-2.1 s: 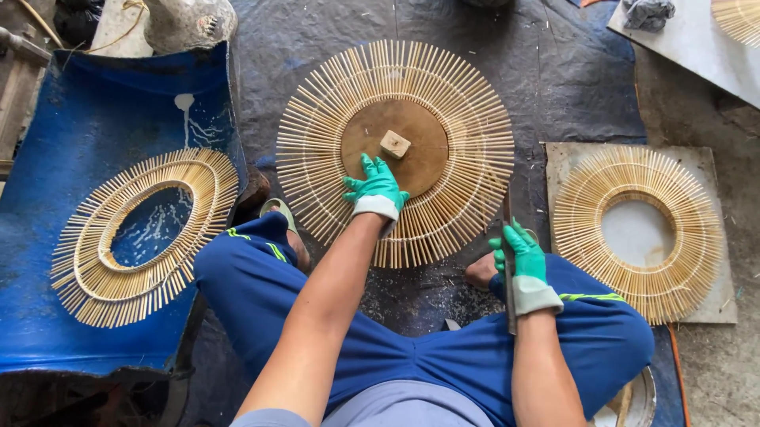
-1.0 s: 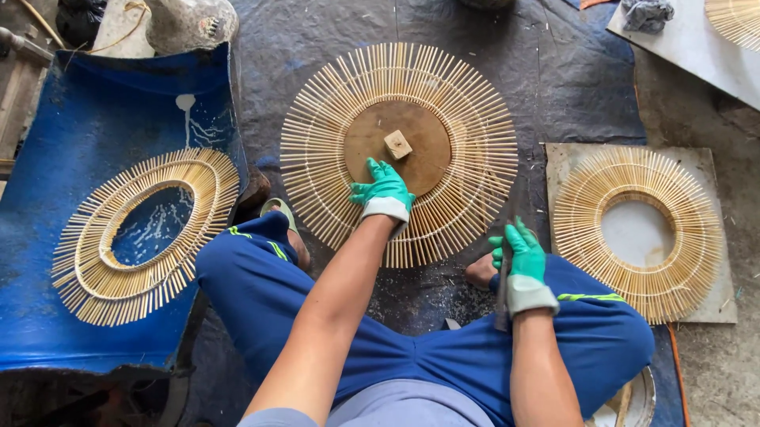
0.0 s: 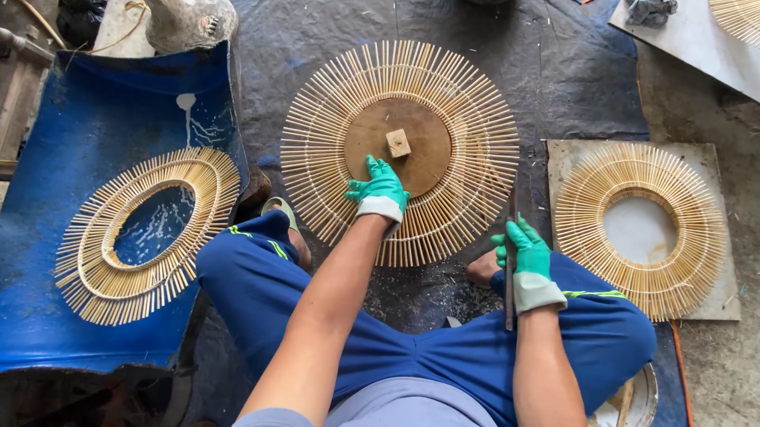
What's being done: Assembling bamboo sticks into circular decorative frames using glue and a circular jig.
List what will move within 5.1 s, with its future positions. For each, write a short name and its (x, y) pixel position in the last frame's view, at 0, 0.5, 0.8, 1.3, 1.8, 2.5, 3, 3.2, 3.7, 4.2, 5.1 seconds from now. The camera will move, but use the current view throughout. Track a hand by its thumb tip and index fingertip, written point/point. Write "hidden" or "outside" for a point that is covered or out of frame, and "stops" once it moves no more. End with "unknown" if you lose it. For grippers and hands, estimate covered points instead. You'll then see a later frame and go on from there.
right hand: (516, 225)/(520, 214) (516, 245)/(512, 242) (514, 244)/(511, 240) (508, 246)/(506, 237) (518, 237)/(517, 231) (505, 238)/(503, 233) (520, 236)/(520, 229) (521, 239)/(525, 229) (510, 237)/(509, 234) (524, 232)/(522, 229) (511, 236)/(509, 235)

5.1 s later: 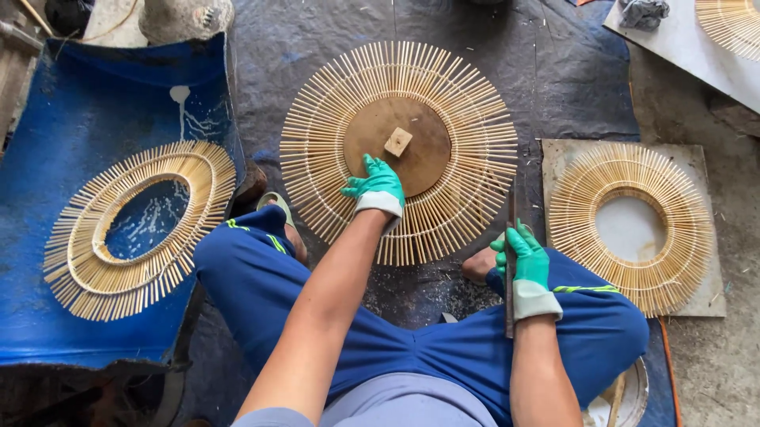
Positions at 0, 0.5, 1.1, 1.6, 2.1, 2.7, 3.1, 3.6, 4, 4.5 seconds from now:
long dark metal blade: (511, 259) (511, 258) (512, 258) (506, 261) (509, 259) (521, 247) (515, 262) (500, 258) (506, 258) (511, 260)
left hand: (400, 187)/(377, 160) (408, 191)/(376, 157) (410, 190)/(377, 156) stops
right hand: (507, 232)/(505, 231) (521, 229)/(522, 223) (522, 233)/(523, 224) (503, 229)/(500, 229) (518, 231)/(522, 219) (526, 235)/(522, 228) (536, 239)/(516, 234) (521, 237)/(502, 237) (525, 237)/(508, 236) (516, 235)/(497, 234)

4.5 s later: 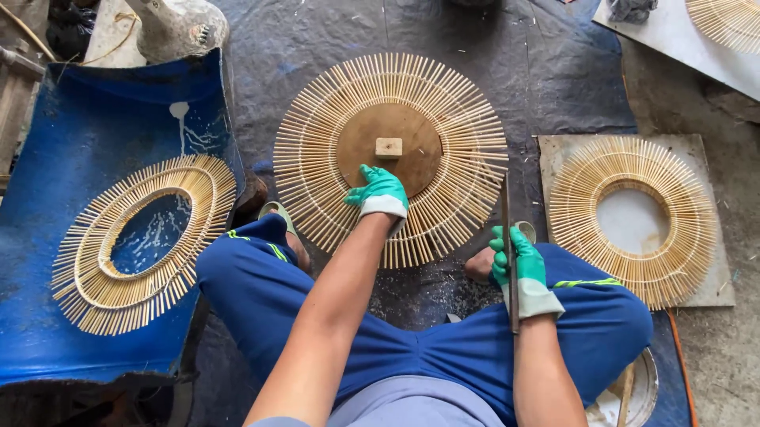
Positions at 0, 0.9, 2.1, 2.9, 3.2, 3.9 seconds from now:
circular bamboo stick frame: (389, 158) (388, 154) (392, 153) (390, 150) (398, 149) (407, 150)
round wooden jig with center block: (388, 149) (389, 146) (394, 146) (399, 141) (421, 139) (443, 137)

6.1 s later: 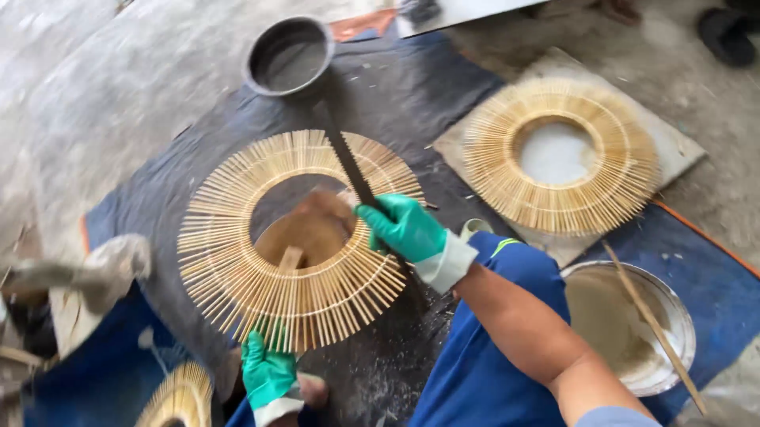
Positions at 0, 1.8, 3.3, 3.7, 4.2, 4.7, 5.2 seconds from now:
circular bamboo stick frame: (302, 235) hidden (579, 153) stops
circular bamboo stick frame: (176, 409) outside (249, 248) (370, 258) (358, 247) stops
long dark metal blade: (360, 184) hidden (658, 238) hidden hidden hidden hidden
left hand: (257, 347)/(260, 351) outside (286, 315)/(265, 291) (422, 307)/(394, 275) (417, 300)/(391, 278) (323, 263)/(288, 259) (294, 273)/(285, 267)

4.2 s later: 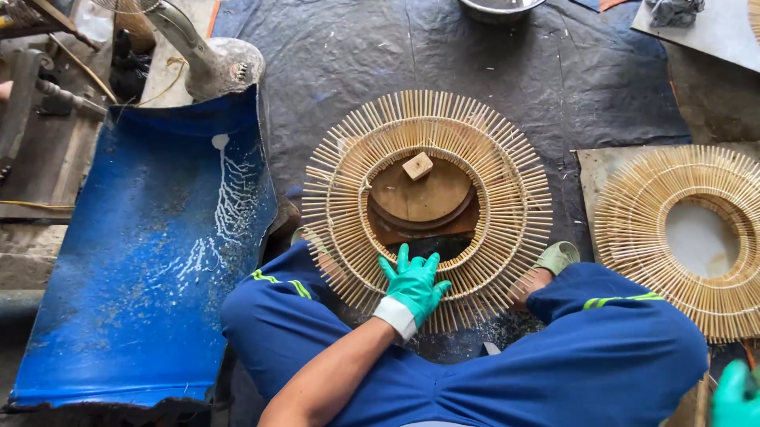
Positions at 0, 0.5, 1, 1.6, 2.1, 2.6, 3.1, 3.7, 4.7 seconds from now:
left hand: (446, 287)/(434, 254) (384, 202)/(356, 179) (351, 193)/(347, 182) (354, 198)/(356, 191) (356, 189)/(352, 188) (364, 196)/(349, 188) (355, 195)/(353, 196) (356, 213)/(354, 201) (400, 161)/(400, 158)

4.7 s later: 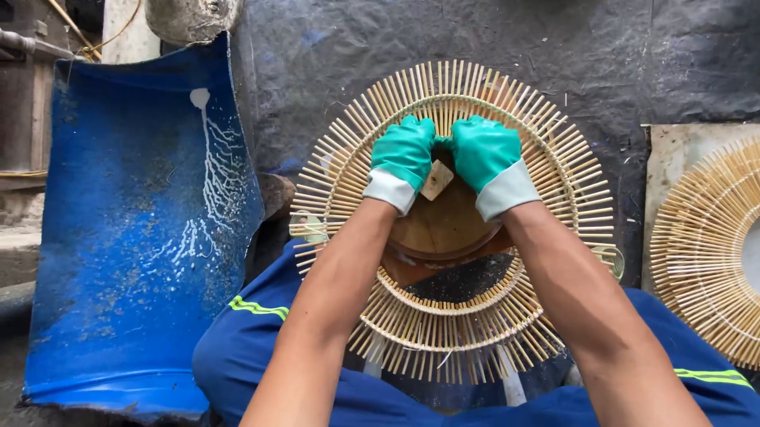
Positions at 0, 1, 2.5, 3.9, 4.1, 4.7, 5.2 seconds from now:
circular bamboo stick frame: (451, 223) (453, 221) (445, 212) (435, 208) (446, 202) (428, 182) (424, 175)
left hand: (423, 142)/(422, 138) (445, 137)/(428, 132) (311, 165)/(277, 146) (374, 146)/(377, 134) (328, 144)/(332, 133) (297, 164)/(281, 161) (297, 163)/(286, 164)
right hand: (445, 143)/(461, 143) (459, 137)/(485, 137) (581, 249)/(581, 257) (550, 132)/(575, 105) (590, 204)/(598, 204) (541, 167)/(567, 156) (544, 158)/(575, 143)

